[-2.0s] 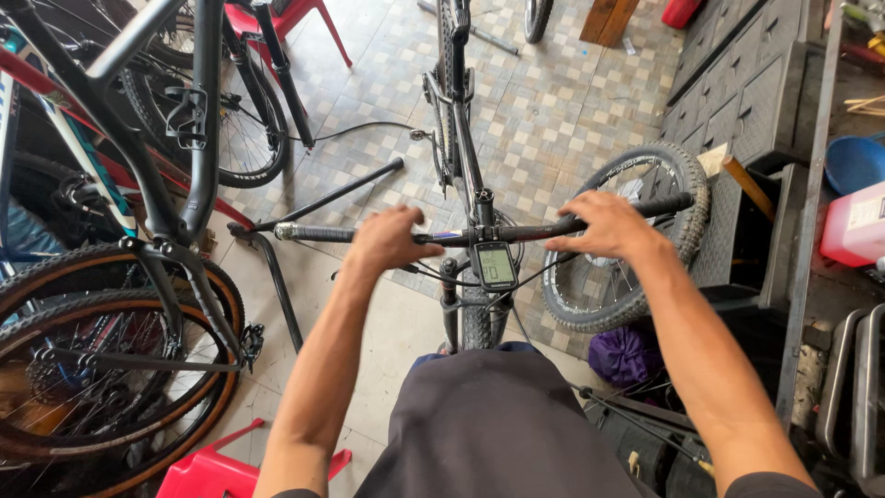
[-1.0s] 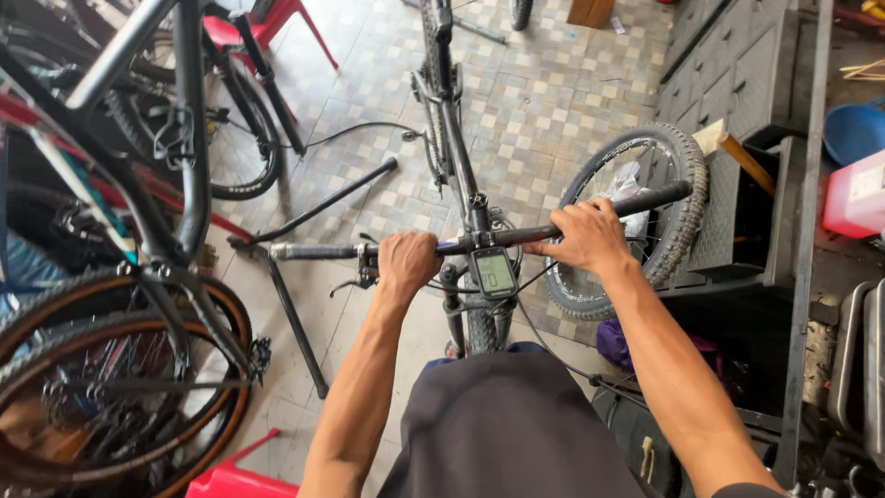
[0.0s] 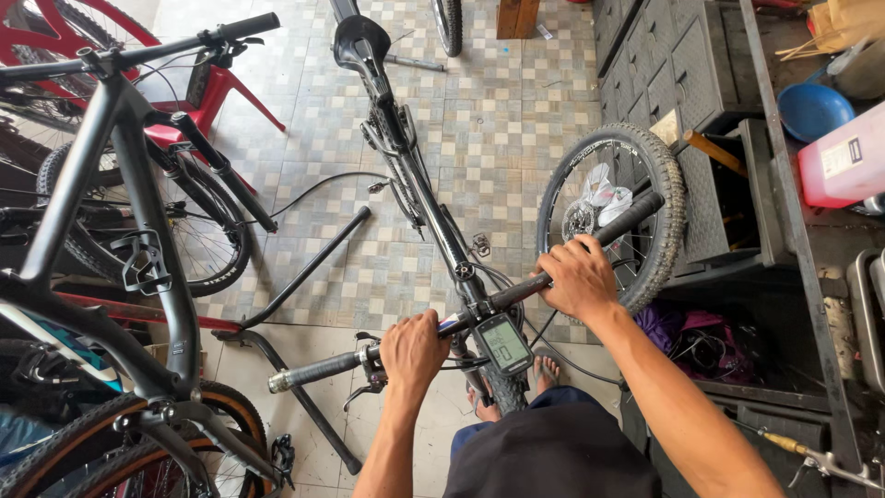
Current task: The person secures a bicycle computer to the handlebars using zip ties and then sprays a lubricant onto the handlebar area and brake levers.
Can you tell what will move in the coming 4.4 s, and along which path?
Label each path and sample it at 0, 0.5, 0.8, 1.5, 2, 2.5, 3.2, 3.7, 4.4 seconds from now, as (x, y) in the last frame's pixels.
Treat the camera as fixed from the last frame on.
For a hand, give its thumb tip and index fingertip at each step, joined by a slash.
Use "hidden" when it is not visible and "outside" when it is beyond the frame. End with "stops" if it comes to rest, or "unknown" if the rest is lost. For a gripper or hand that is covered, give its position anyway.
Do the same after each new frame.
black mountain bike: (466, 277) (455, 275) (456, 271) (430, 296) (408, 344) (417, 392) (428, 432) outside outside
left hand: (444, 329)/(432, 330) (439, 328)/(424, 327) (435, 344)/(423, 334) (378, 384)/(367, 374) outside outside outside outside outside
right hand: (535, 276)/(545, 271) (532, 294)/(535, 276) (523, 304)/(521, 296) (494, 379)/(484, 361) (428, 434)/(439, 429) (415, 474)/(427, 467) outside outside outside

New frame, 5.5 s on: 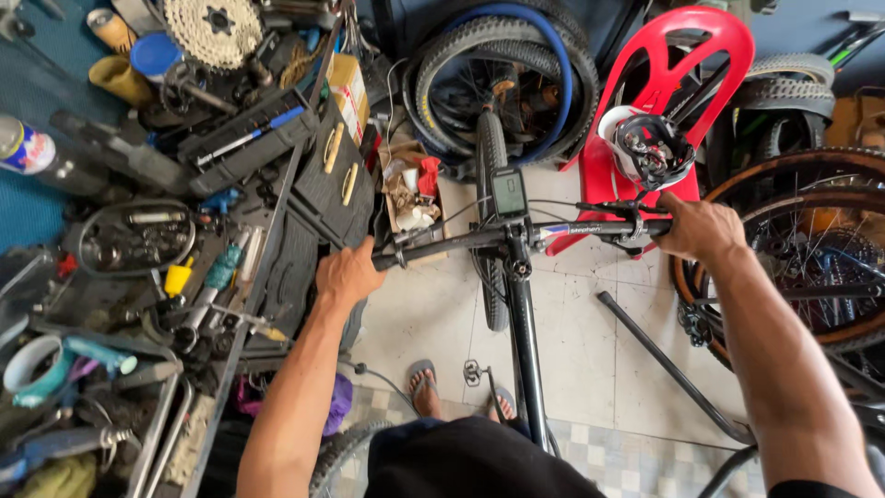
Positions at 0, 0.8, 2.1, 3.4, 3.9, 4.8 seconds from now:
right hand: (658, 239)/(661, 203) (661, 230)/(668, 208) (662, 218)/(658, 181) (659, 221)/(670, 205) (661, 224)/(648, 178) (656, 227)/(649, 182)

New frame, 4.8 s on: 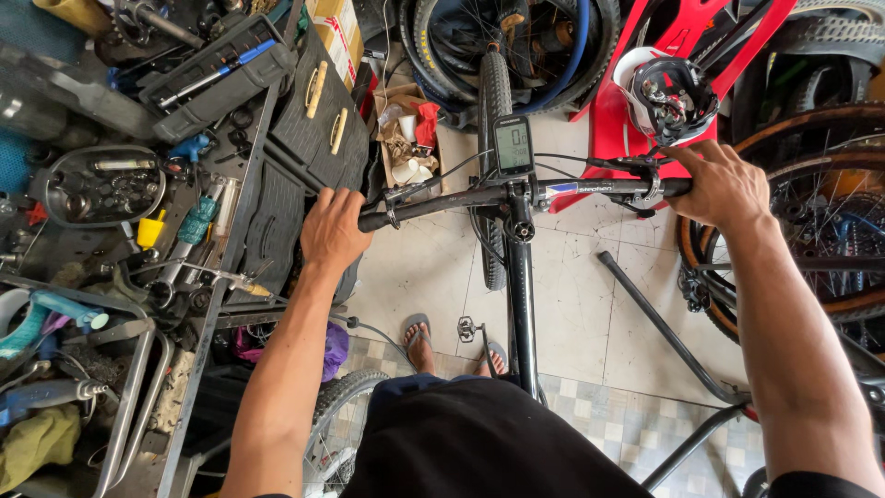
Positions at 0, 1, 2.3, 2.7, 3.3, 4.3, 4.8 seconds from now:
black mountain bike: (520, 257) (517, 256) (477, 207) (462, 134) (399, 9) outside outside
left hand: (370, 221)/(361, 205) (362, 215)/(351, 193) (357, 161)/(344, 116) (342, 126)/(348, 87) (329, 42)/(325, 7) (332, 16)/outside (333, 6)/outside
right hand: (666, 200)/(664, 148) (673, 200)/(679, 146) (658, 182)/(684, 134) outside outside outside outside

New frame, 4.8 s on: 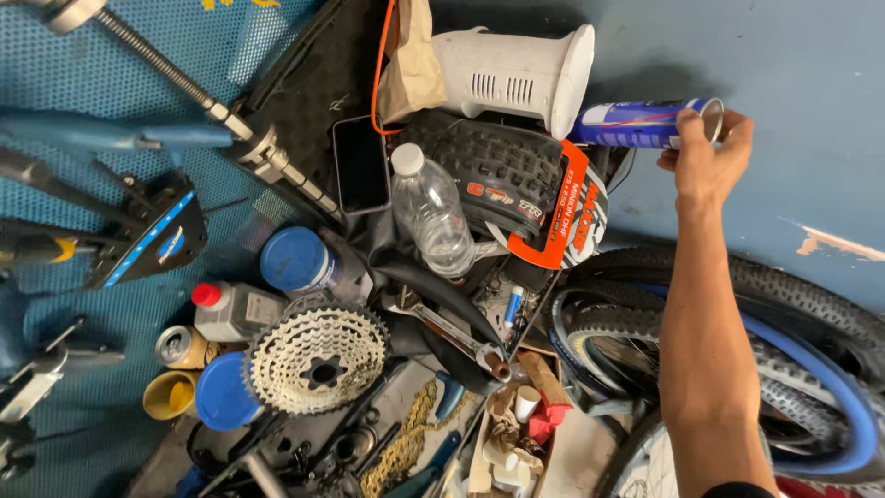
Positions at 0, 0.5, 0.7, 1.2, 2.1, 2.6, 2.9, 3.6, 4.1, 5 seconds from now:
black mountain bike: (650, 457) outside outside stops
blue aerosol spray can: (647, 125) (705, 225) (630, 341) (502, 478) outside (526, 424) outside (477, 480) (494, 494) (563, 397)
blue plastic can cap: (581, 127) (610, 293) outside outside outside outside outside outside outside outside
thin red spray straw: (639, 122) (705, 223) (643, 330) (504, 426) outside (334, 405) (406, 365) (388, 303) (418, 337) (423, 374)
left hand: (500, 449)/(487, 397) (514, 484)/(495, 424) outside/(507, 451) (484, 473)/(492, 414) outside (333, 456)/(363, 422) (382, 417)/(412, 397) (384, 341)/(389, 337) (398, 362)/(392, 357) (397, 445)/(394, 435)
right hand: (690, 110)/(710, 113) (789, 191)/(798, 194) (710, 264)/(701, 258) (521, 463)/(568, 366) outside (521, 482)/(531, 401) outside/(443, 468) outside/(491, 436) outside/(536, 397) (595, 364)/(585, 332)

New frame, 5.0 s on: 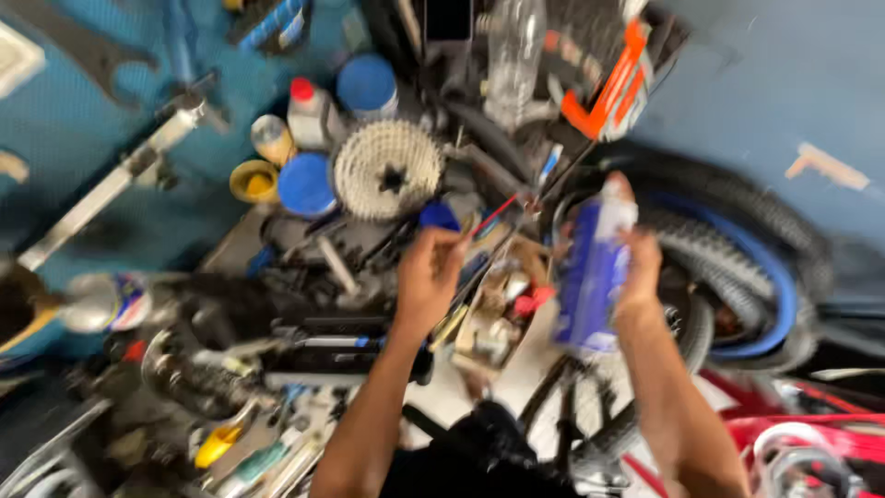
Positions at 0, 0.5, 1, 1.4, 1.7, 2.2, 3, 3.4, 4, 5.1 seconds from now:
blue aerosol spray can: (596, 271) (574, 331) (546, 326) (551, 341) (547, 339) (543, 330) (554, 340) (559, 344) (557, 337) (559, 344)
thin red spray straw: (495, 214) (501, 269) (493, 240) (522, 244) (517, 258) (514, 254) hidden hidden hidden hidden
left hand: (463, 273)/(462, 264) (481, 287)/(480, 277) (485, 264)/(489, 241) (503, 262)/(510, 247) (505, 269)/(508, 255) (502, 268)/(503, 255) (511, 274)/(504, 266) (512, 276)/(503, 271) (514, 276)/(511, 262) (509, 278)/(500, 274)
right hand: (635, 230)/(620, 224) (610, 294)/(544, 228) (569, 283)/(546, 223) (586, 289)/(534, 237) (564, 298)/(533, 237) (532, 308)/(530, 244) (529, 313)/(538, 267) (532, 317)/(538, 268) (537, 312)/(545, 253) (528, 319)/(542, 273)

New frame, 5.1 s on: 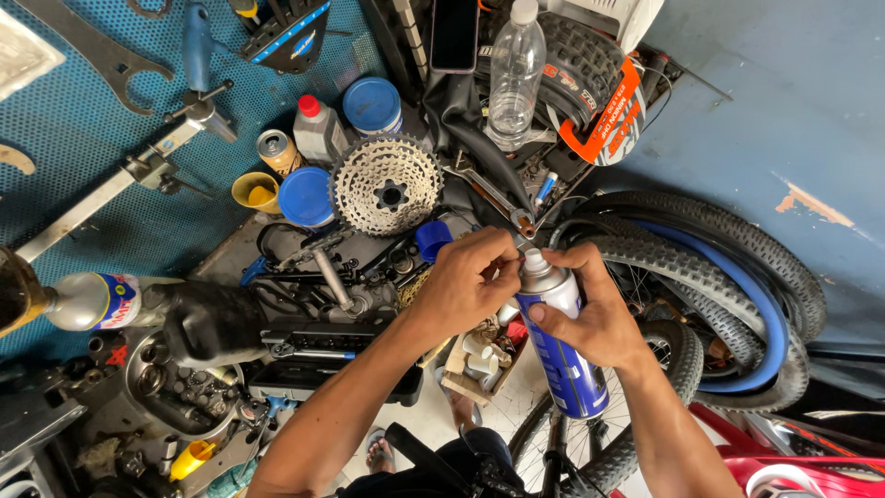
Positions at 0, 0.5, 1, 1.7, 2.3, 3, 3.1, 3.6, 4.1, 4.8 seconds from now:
black mountain bike: (555, 454) (555, 454) (572, 460) outside outside outside outside outside outside outside
blue aerosol spray can: (563, 339) (566, 344) (672, 347) outside outside outside outside outside outside outside
thin red spray straw: hidden hidden (663, 226) outside outside outside hidden hidden hidden hidden
left hand: (515, 270)/(506, 266) (525, 275)/(517, 267) (481, 469)/(480, 409) (433, 465)/(461, 421) outside/(515, 477) outside/(505, 470) outside/(499, 475) outside/(495, 489) outside/(477, 480) outside/(484, 482)
right hand: (532, 312)/(549, 266) (532, 318)/(548, 263) (850, 243)/(787, 206) outside outside outside outside outside outside outside

